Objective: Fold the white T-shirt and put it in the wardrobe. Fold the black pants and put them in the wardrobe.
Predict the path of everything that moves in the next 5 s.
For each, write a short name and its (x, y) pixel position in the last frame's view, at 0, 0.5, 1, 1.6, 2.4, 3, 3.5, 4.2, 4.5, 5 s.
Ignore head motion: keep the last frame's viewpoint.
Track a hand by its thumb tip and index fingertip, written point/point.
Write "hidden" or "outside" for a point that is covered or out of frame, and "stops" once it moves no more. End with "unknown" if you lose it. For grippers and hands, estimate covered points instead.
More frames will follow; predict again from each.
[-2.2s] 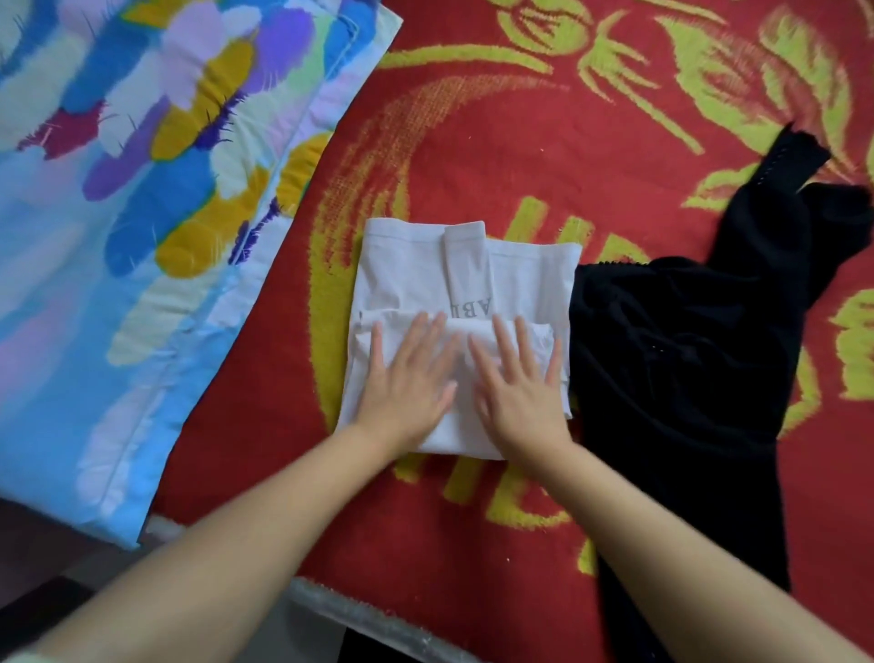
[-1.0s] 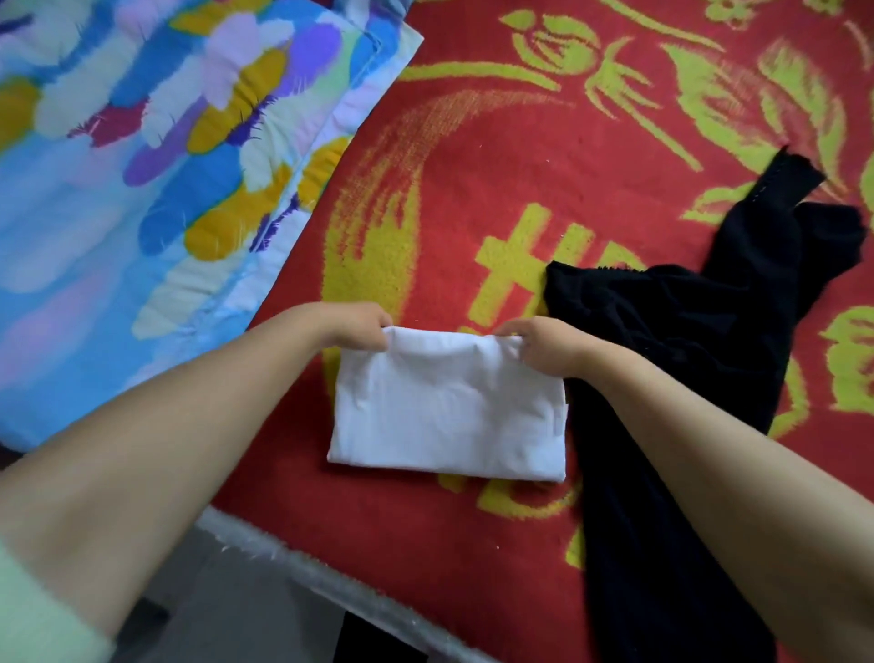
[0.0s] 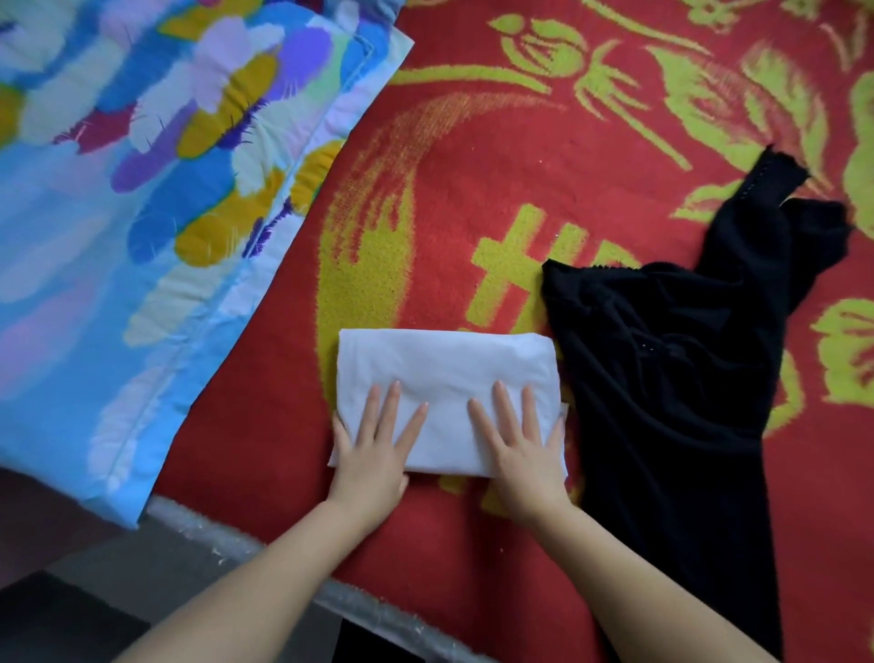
white T-shirt: (448, 399) (452, 366) outside hidden outside outside outside outside stops
left hand: (387, 487)/(408, 416) (374, 383)/(414, 333) outside unknown
right hand: (500, 472)/(475, 400) (539, 403)/(477, 338) outside/(234, 626) unknown

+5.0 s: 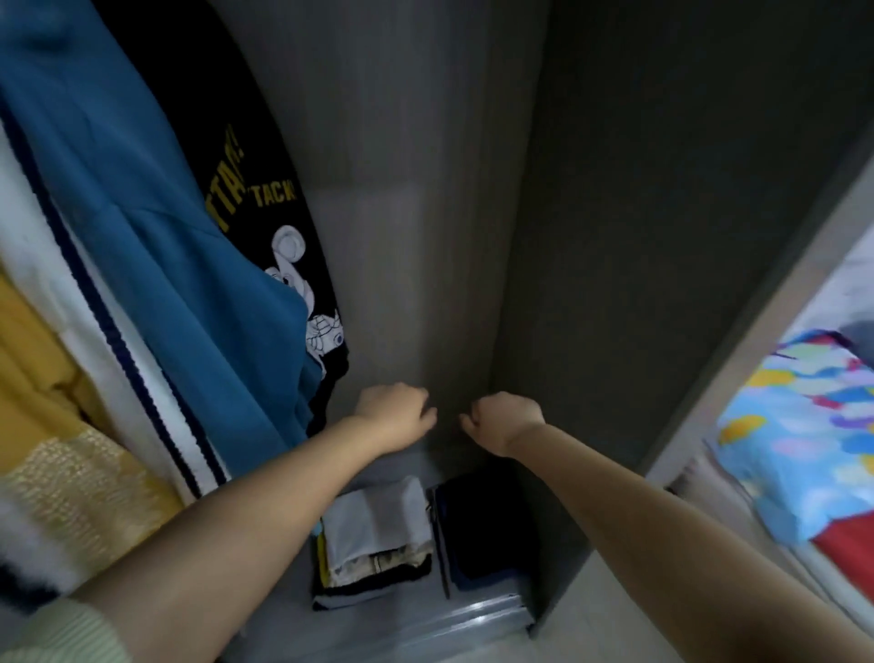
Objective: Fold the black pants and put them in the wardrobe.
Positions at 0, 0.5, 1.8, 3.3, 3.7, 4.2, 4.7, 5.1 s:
left hand: (436, 403)/(417, 406) (681, 534)/(644, 523) outside outside unknown
right hand: (459, 410)/(478, 415) (726, 549)/(734, 550) unknown

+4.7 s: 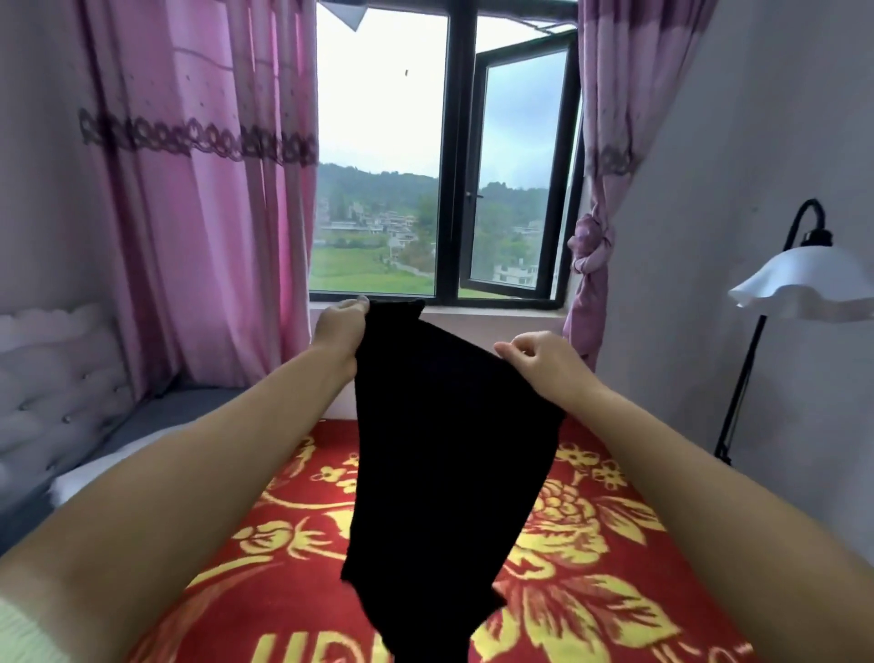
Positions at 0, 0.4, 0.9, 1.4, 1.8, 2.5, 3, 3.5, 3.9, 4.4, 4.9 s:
black long-sleeved garment: (444, 465) (497, 463) (495, 501) (441, 489) (443, 517) (493, 536) (472, 490) (446, 536) (468, 516) (475, 531) (463, 539)
left hand: (365, 302)/(376, 299) (462, 323)/(478, 346) (497, 456)/(490, 451) (452, 350)/(451, 361) (473, 426)/(474, 401) (484, 382)/(498, 396) (443, 381)/(449, 386) (392, 398)/(402, 413) (388, 397)/(390, 407) (457, 388)/(474, 384) (469, 399)/(464, 395)
right hand: (493, 344)/(512, 370) (466, 242)/(464, 267) (542, 249)/(529, 270) (415, 489)/(466, 433) (499, 383)/(495, 389) (469, 402)/(474, 391) (528, 391)/(526, 400) (560, 438)/(557, 449) (545, 409)/(552, 420) (447, 379)/(453, 385) (481, 412)/(470, 382)

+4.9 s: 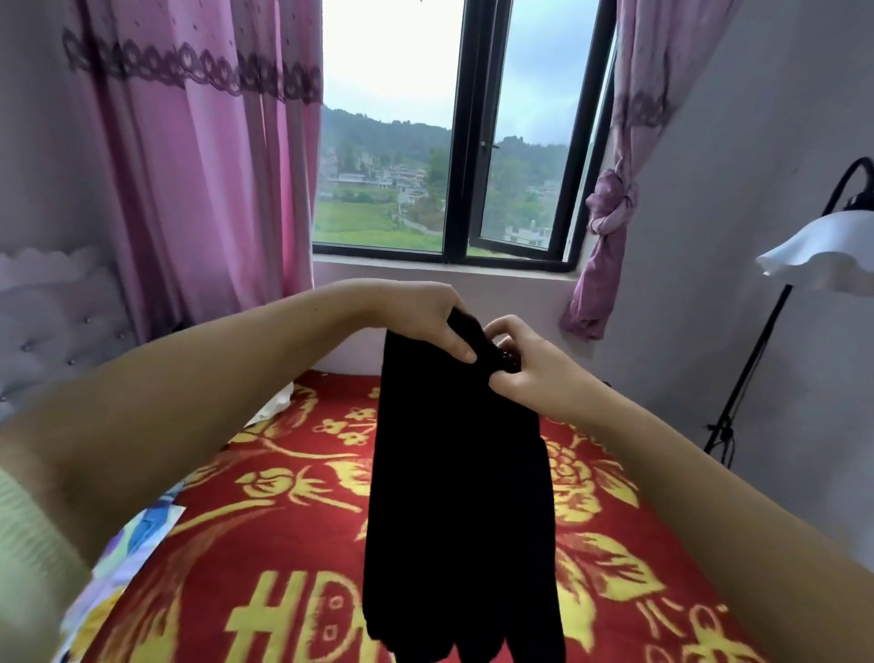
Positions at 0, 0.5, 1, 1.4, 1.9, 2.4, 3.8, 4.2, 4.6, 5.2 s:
black long-sleeved garment: (460, 499) (427, 501) (407, 508) (382, 629) (384, 647) (386, 647) (385, 636) (378, 640) outside (398, 646)
left hand: (474, 358)/(470, 353) (410, 369)/(409, 361) (336, 557)/(373, 543) outside outside outside outside outside outside outside/(354, 644)
right hand: (486, 372)/(477, 340) (482, 420)/(481, 407) (444, 569)/(433, 526) outside (491, 562)/(515, 558) (558, 581)/(575, 580) outside outside outside outside/(453, 639)

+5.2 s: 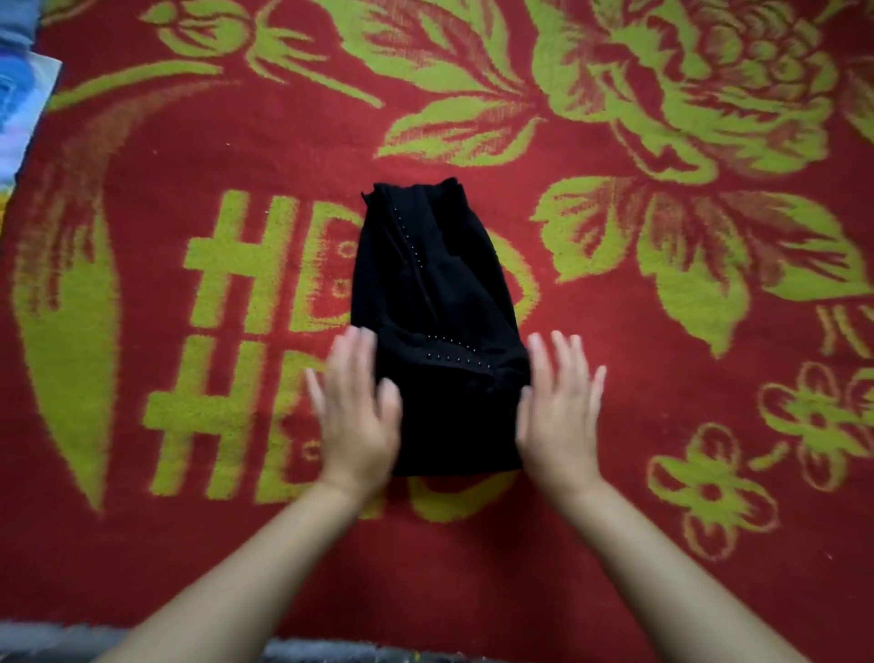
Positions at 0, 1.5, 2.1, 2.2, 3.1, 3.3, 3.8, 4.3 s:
black long-sleeved garment: (440, 342) (444, 426) (442, 364) (442, 364) (419, 379) (424, 381) (418, 376) (409, 360)
left hand: (389, 376)/(368, 330) (340, 420)/(372, 422) (418, 352)/(398, 309) (417, 354)/(401, 310) (337, 307)/(294, 298) (377, 334)/(331, 288) (425, 379)/(392, 338) (398, 432)/(404, 378)
right hand: (525, 390)/(530, 339) (502, 422)/(460, 396) (449, 356)/(449, 315) (449, 360)/(446, 320) (472, 375)/(490, 359) (483, 353)/(498, 310) (434, 373)/(432, 327) (470, 419)/(425, 383)

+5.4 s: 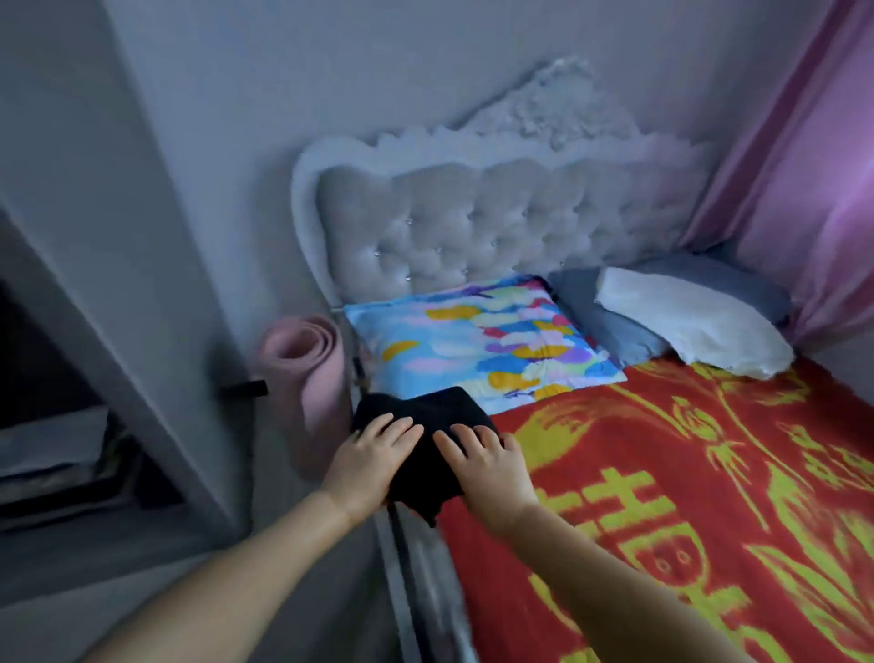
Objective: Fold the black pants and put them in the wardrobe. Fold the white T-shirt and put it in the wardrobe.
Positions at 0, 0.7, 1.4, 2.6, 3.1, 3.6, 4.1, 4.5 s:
black long-sleeved garment: (423, 440) outside outside (141, 446) outside hidden hidden hidden
left hand: (391, 452)/(420, 412) outside outside (122, 465)/(138, 428) outside outside (203, 495)/(222, 485) (427, 564)/(441, 544)
right hand: (466, 495)/(441, 432) outside outside (148, 459)/(147, 430) outside/(23, 357) outside/(29, 410) (263, 548)/(296, 560) outside/(518, 654)

